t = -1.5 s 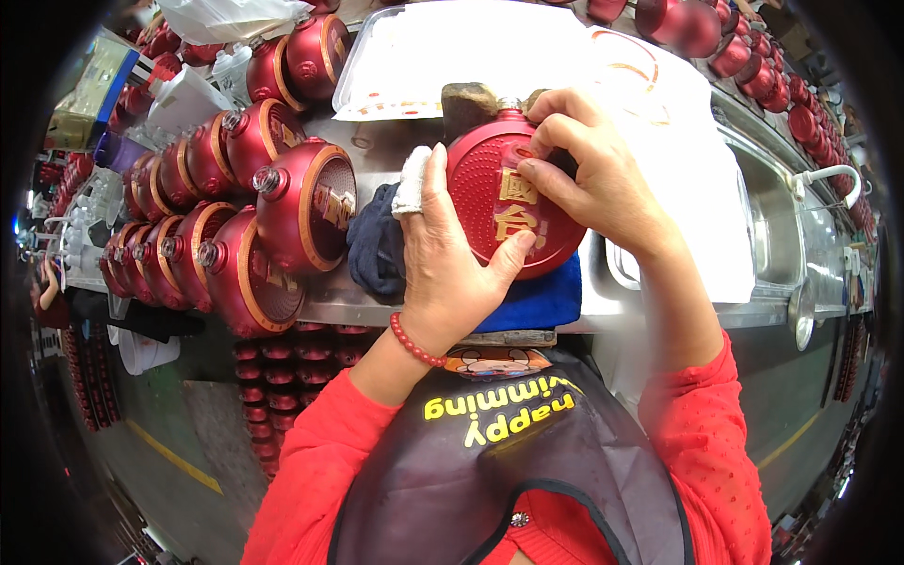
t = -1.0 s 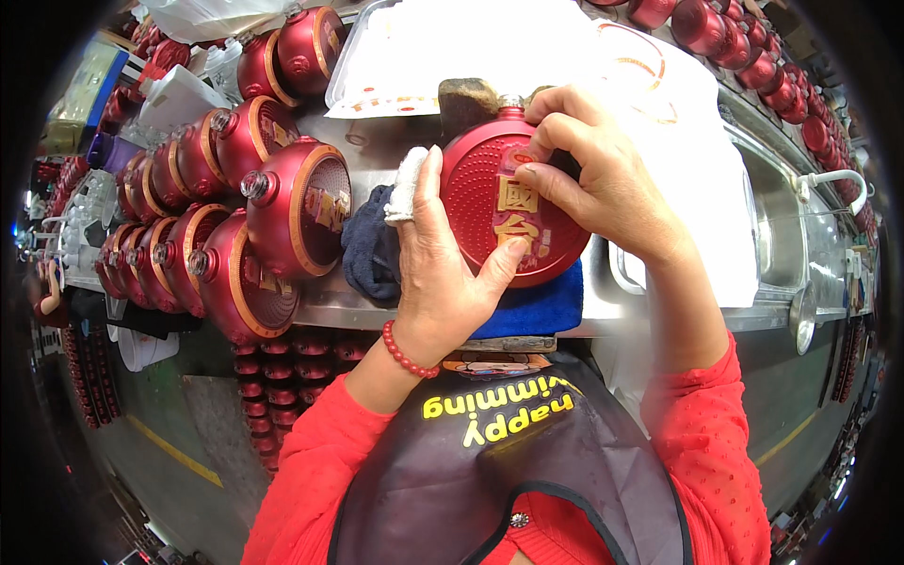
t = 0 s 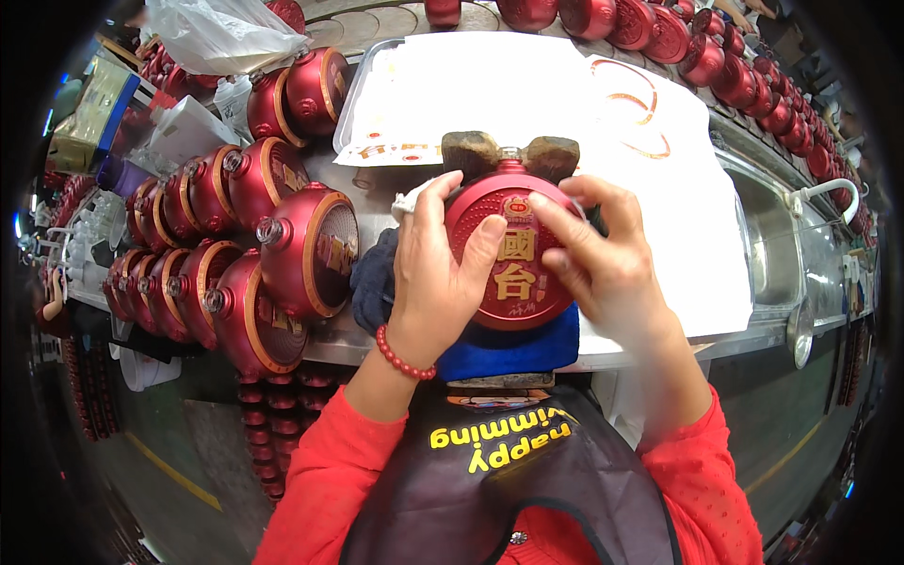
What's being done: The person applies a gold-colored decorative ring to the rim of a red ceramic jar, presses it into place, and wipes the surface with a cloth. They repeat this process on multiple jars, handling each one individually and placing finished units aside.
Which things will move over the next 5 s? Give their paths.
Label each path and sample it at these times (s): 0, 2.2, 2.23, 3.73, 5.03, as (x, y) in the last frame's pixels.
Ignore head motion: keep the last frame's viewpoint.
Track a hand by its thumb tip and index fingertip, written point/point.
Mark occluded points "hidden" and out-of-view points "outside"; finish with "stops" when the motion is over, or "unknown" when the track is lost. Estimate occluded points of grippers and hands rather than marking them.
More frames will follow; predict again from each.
green plastic scraper: (596, 222) (596, 247) (596, 248) (578, 230) hidden
small white cloth: (408, 202) (413, 179) (413, 179) (412, 183) (409, 219)
left hand: (504, 224)/(450, 178) (514, 205)/(464, 181) (514, 205)/(464, 181) (483, 187)/(467, 180) (492, 269)/(444, 194)
right hand: (549, 251)/(540, 201) (549, 286)/(541, 229) (549, 286)/(541, 229) (527, 268)/(518, 213) (547, 334)/(537, 291)

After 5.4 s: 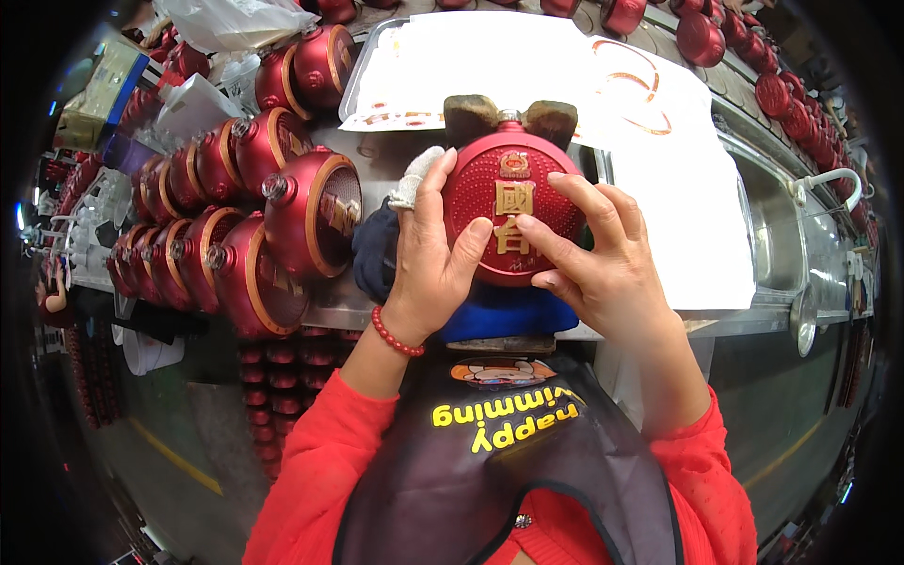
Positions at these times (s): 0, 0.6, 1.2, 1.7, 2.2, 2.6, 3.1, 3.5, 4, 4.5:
green plastic scraper: hidden hidden (622, 160) (581, 166) (574, 171) (575, 174) (574, 174) (575, 177) (581, 178) (527, 297)
small white cloth: (414, 178) (417, 177) (413, 140) (420, 136) (423, 135) (423, 137) (421, 135) (422, 136) (422, 135) (489, 196)
left hand: (485, 222)/(446, 155) (487, 221)/(448, 157) (507, 166)/(466, 145) (515, 170)/(473, 140) (515, 171)/(475, 138) (515, 173)/(477, 136) (516, 164)/(476, 140) (520, 171)/(477, 139) (510, 169)/(478, 137) (520, 250)/(533, 190)
right hand: (536, 275)/(523, 224) (528, 222)/(512, 169) (607, 142)/(599, 105) (565, 142)/(553, 131) (555, 151)/(545, 141) (560, 153)/(552, 142) (560, 153)/(551, 139) (558, 157)/(549, 144) (571, 161)/(564, 143) (561, 313)/(556, 308)

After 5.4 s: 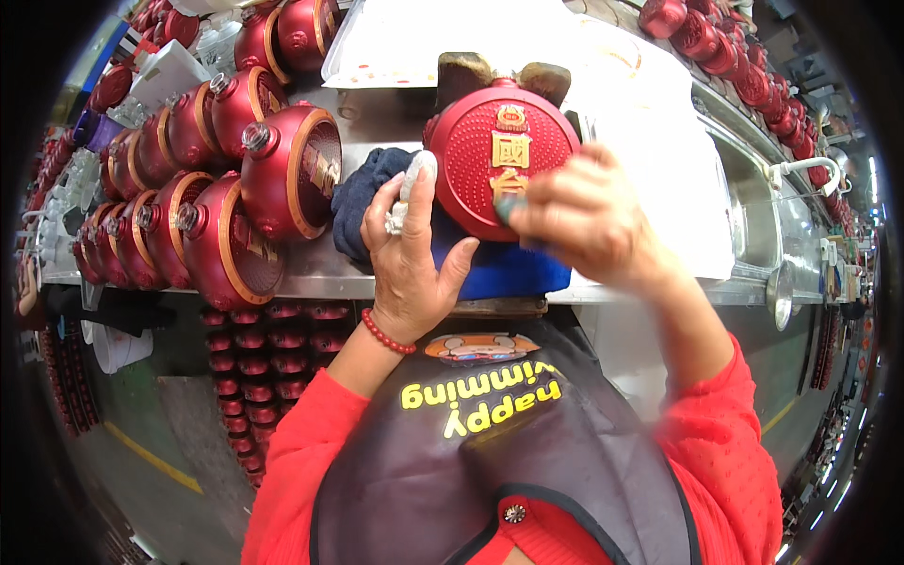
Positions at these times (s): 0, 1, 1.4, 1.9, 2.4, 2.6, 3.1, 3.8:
gold decorative ring: (621, 73) (621, 73) (621, 73) (614, 94) (632, 96) (677, 83) (654, 187) (745, 225)
small white cloth: (410, 191) (372, 215) (368, 216) (369, 210) (369, 210) (374, 206) (383, 196) hidden
left hand: (472, 239)/(424, 168) (425, 267)/(375, 206) (416, 261)/(374, 201) (415, 251)/(374, 194) (412, 253)/(374, 195) (414, 247)/(380, 187) (421, 232)/(393, 175) (672, 196)/(669, 190)
right hand: (537, 238)/(527, 217) (647, 122)/(630, 112) (627, 122)/(612, 108) (610, 84)/(588, 71) (626, 71)/(629, 65) (672, 53)/(676, 50) (641, 134)/(644, 132) (758, 187)/(763, 187)

